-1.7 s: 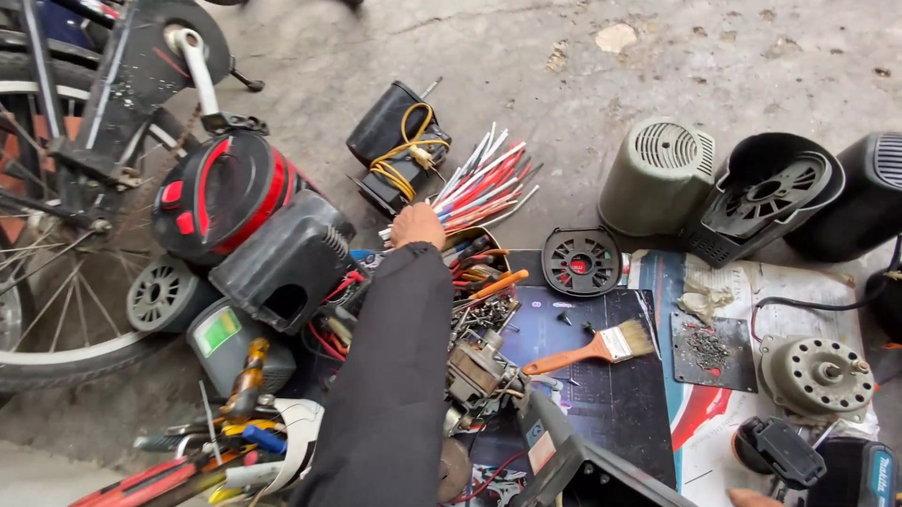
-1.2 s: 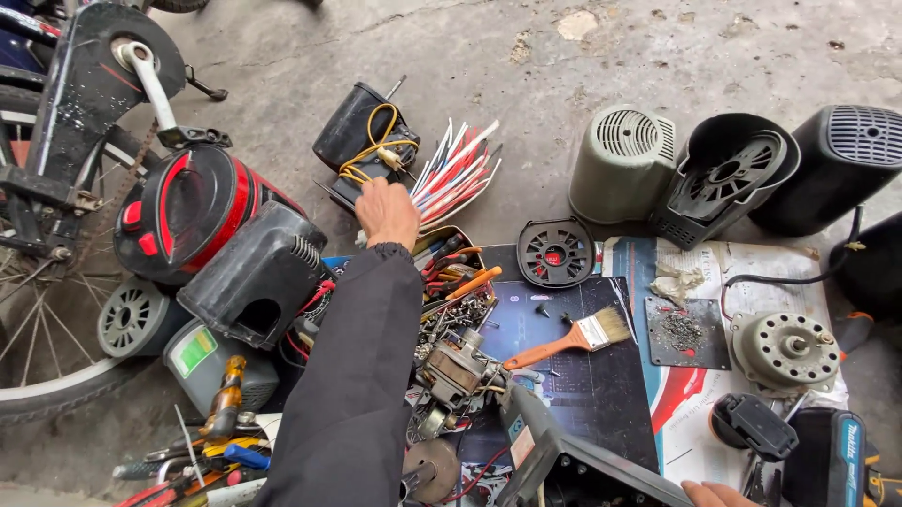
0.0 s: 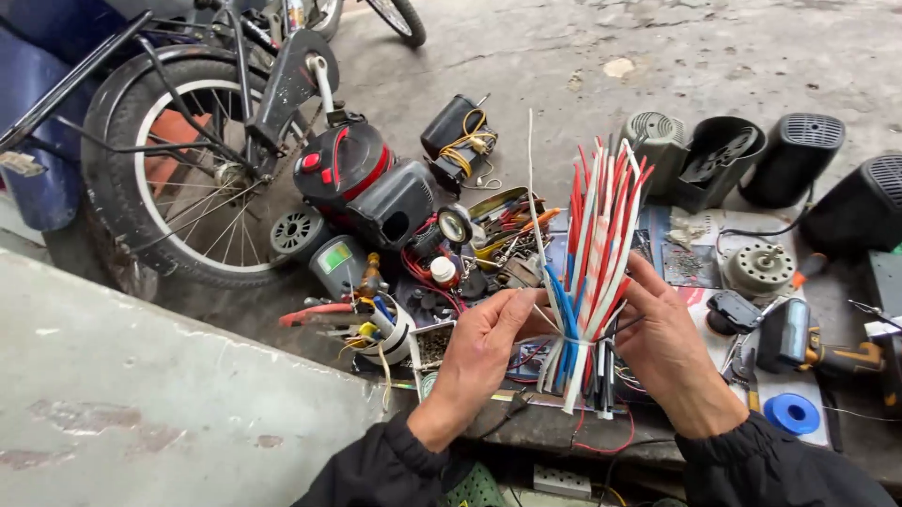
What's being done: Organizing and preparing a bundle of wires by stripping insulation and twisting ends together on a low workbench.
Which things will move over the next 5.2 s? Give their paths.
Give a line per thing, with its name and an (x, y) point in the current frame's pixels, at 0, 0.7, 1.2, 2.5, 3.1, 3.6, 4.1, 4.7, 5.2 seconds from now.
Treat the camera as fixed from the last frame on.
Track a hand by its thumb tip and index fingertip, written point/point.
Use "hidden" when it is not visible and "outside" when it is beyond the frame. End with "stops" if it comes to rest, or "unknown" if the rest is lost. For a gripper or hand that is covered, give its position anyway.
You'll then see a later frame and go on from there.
bundle of red, white and black sleeving tubes: (592, 275) (525, 264) (516, 262) (502, 275) (496, 286) stops
left hand: (534, 299)/(556, 314) (488, 311)/(480, 285) (483, 318)/(482, 288) (485, 312)/(482, 311) (467, 307)/(486, 294) (470, 308)/(489, 297) (468, 311)/(481, 309) (480, 314)/(485, 307) (483, 318)/(493, 305)
right hand: (615, 280)/(606, 249) (543, 279)/(529, 267) (532, 287)/(519, 273) (515, 299)/(513, 273) (507, 300)/(506, 285) (501, 302)/(504, 280) (498, 301)/(505, 282) (506, 297)/(498, 274) (499, 303)/(503, 297)

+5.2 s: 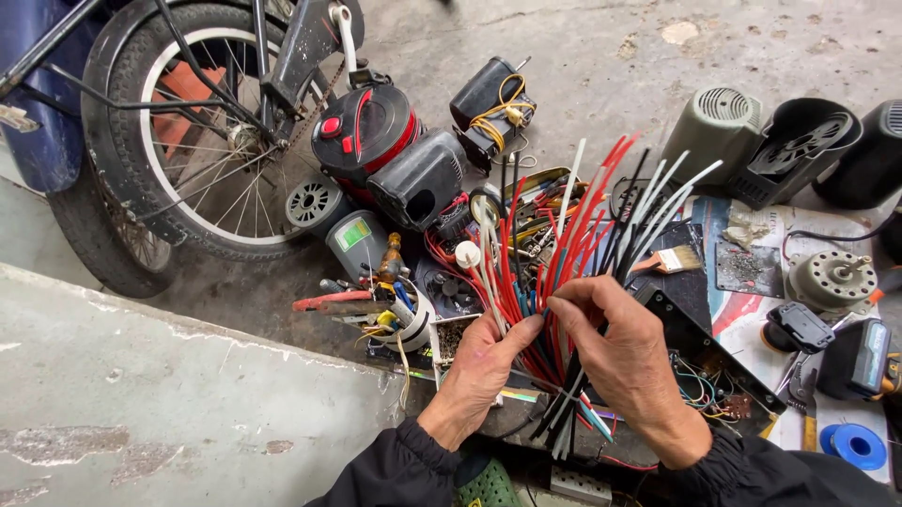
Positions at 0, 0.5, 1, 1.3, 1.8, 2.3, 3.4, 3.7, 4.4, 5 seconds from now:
bundle of red, white and black sleeving tubes: (552, 289) (555, 295) (555, 309) (540, 305) (535, 296) (537, 296) (528, 293) (530, 290) (530, 291) (547, 290)
left hand: (534, 325)/(544, 309) (534, 326)/(542, 321) (533, 327)/(532, 332) (518, 315)/(527, 320) (512, 312)/(505, 324) (512, 312)/(506, 321) (508, 310)/(501, 319) (510, 312)/(512, 311) (518, 320)/(522, 306) (514, 325)/(530, 308)
right hand: (556, 311)/(561, 304) (575, 298)/(575, 277) (741, 234)/(722, 226) (713, 243)/(699, 231) (619, 274)/(616, 283) (612, 278)/(602, 274) (590, 306)/(582, 287) (596, 299)/(591, 289) (586, 317)/(584, 320) (575, 339)/(566, 330)

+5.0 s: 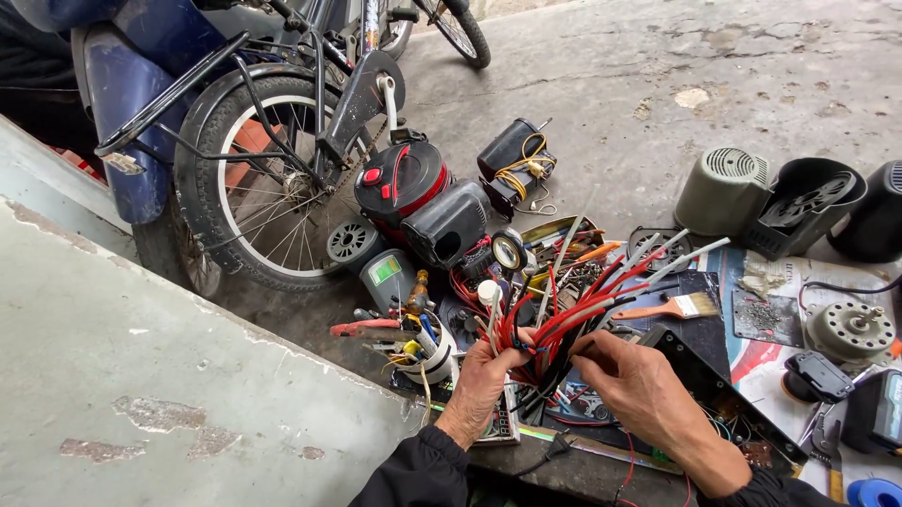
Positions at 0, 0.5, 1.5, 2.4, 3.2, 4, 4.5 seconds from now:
bundle of red, white and black sleeving tubes: (557, 324) (548, 322) (542, 271) (536, 301) stops
short black heat-shrink tube: hidden hidden (638, 294) hidden (555, 414) (520, 388) (530, 392)
left hand: (522, 354)/(537, 338) (521, 358)/(530, 337) (516, 271)/(518, 277) (520, 397)/(529, 393) (534, 407)/(542, 411) (517, 417)/(524, 413) (527, 414)/(531, 408)
right hand: (580, 369)/(571, 360) (599, 333)/(611, 299) (635, 320)/(622, 292) (528, 436)/(544, 416) outside outside outside

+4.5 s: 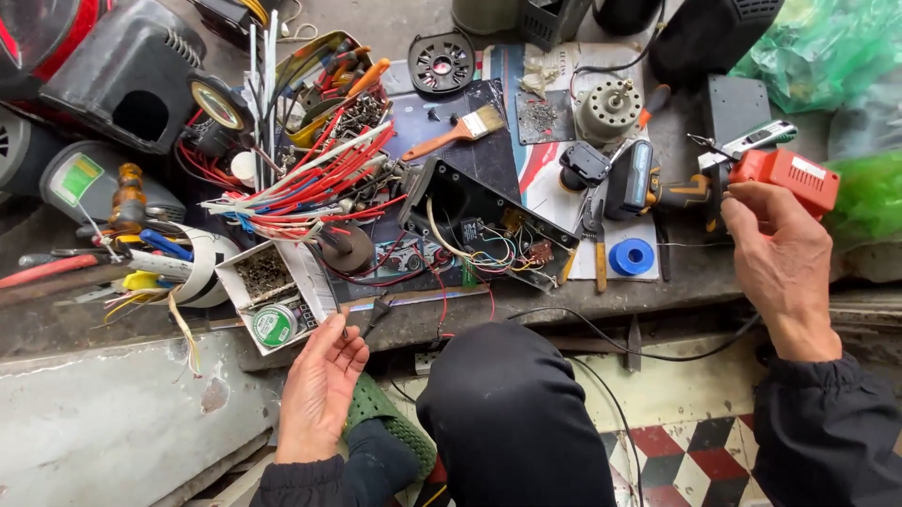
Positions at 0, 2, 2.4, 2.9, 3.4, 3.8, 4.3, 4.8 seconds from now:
short black heat-shrink tube: (335, 299) (335, 282) (326, 281) (333, 278) (325, 285) (332, 284) hidden hidden
green-handled scissors: hidden (601, 195) (384, 284) (387, 316) (377, 316) (381, 315) (359, 317) hidden
left hand: (334, 325)/(343, 314) (329, 301)/(345, 296) (321, 301)/(333, 295) (334, 304)/(338, 303) (311, 307)/(331, 307) (327, 306)/(340, 304) (293, 312)/(293, 314) (252, 322)/(268, 309)
right hand: (729, 209)/(732, 193) (523, 146)/(540, 95) (358, 275)/(357, 273) (342, 305)/(339, 294) (336, 304)/(325, 297) (339, 304)/(326, 297) (323, 304)/(311, 287) (339, 330)/(348, 302)

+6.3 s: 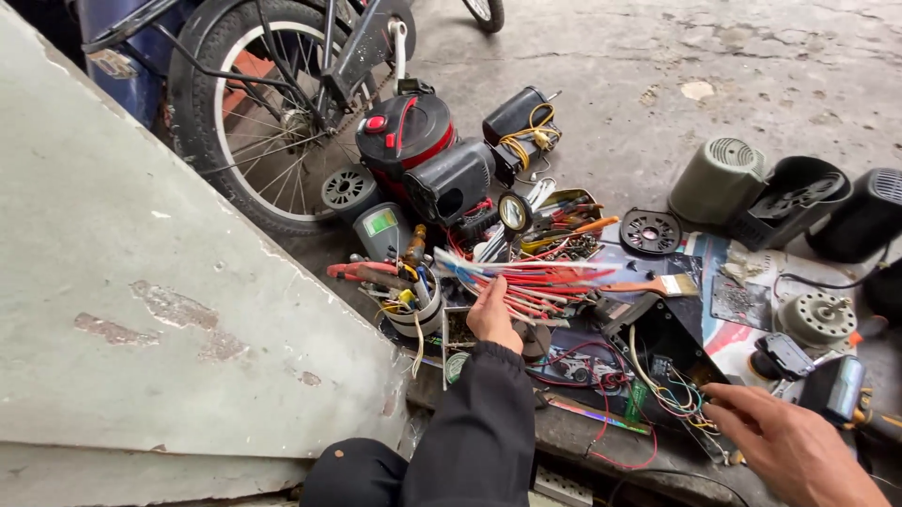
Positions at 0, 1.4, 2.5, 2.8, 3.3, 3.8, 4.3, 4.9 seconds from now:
bundle of red, white and black sleeving tubes: (521, 282) (431, 222) stops
short black heat-shrink tube: hidden (601, 438) (642, 439) (656, 409) (649, 418) hidden hidden hidden
thin red wire lead: (627, 463) (627, 463) (628, 435) (655, 453) (657, 464) (654, 459) (654, 472) (653, 476)
left hand: (497, 280)/(496, 277) (586, 435)/(595, 436) (607, 369)/(607, 361) (634, 407)/(635, 403) (641, 421)/(643, 418) (648, 417)/(655, 413) (652, 424)/(650, 417) (644, 415)/(645, 414)
right hand: (716, 421)/(713, 398) (610, 463)/(610, 442) (677, 439)/(671, 431) (686, 399)/(682, 388) (662, 406)/(657, 391) (666, 404)/(656, 400) stops

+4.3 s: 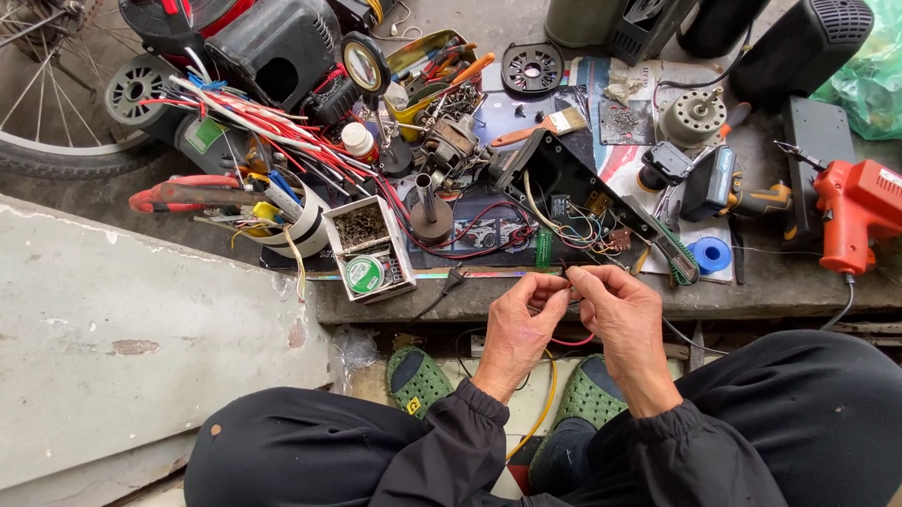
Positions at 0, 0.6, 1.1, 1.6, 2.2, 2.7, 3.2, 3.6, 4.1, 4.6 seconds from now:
thin red wire lead: (571, 342) (571, 347) (556, 335) (556, 331) (557, 326) (556, 327) (556, 328) (555, 328) (554, 325) (520, 283)
left hand: (570, 294)/(568, 287) (562, 287)/(563, 285) (552, 281)/(549, 275) (539, 269)/(539, 268) (544, 274)/(542, 270) (544, 275)/(542, 271) (544, 274)/(541, 270) (542, 274)/(540, 270) (543, 275)/(534, 259) (521, 261)/(514, 252)
right hand: (577, 272)/(574, 270) (576, 268)/(569, 271) (556, 248)/(556, 259) (580, 233)/(576, 220) (565, 230)/(567, 224) (566, 231)/(566, 226) (563, 233)/(560, 227) (557, 236)/(553, 226) (546, 251)/(550, 222) (517, 300)/(506, 303)

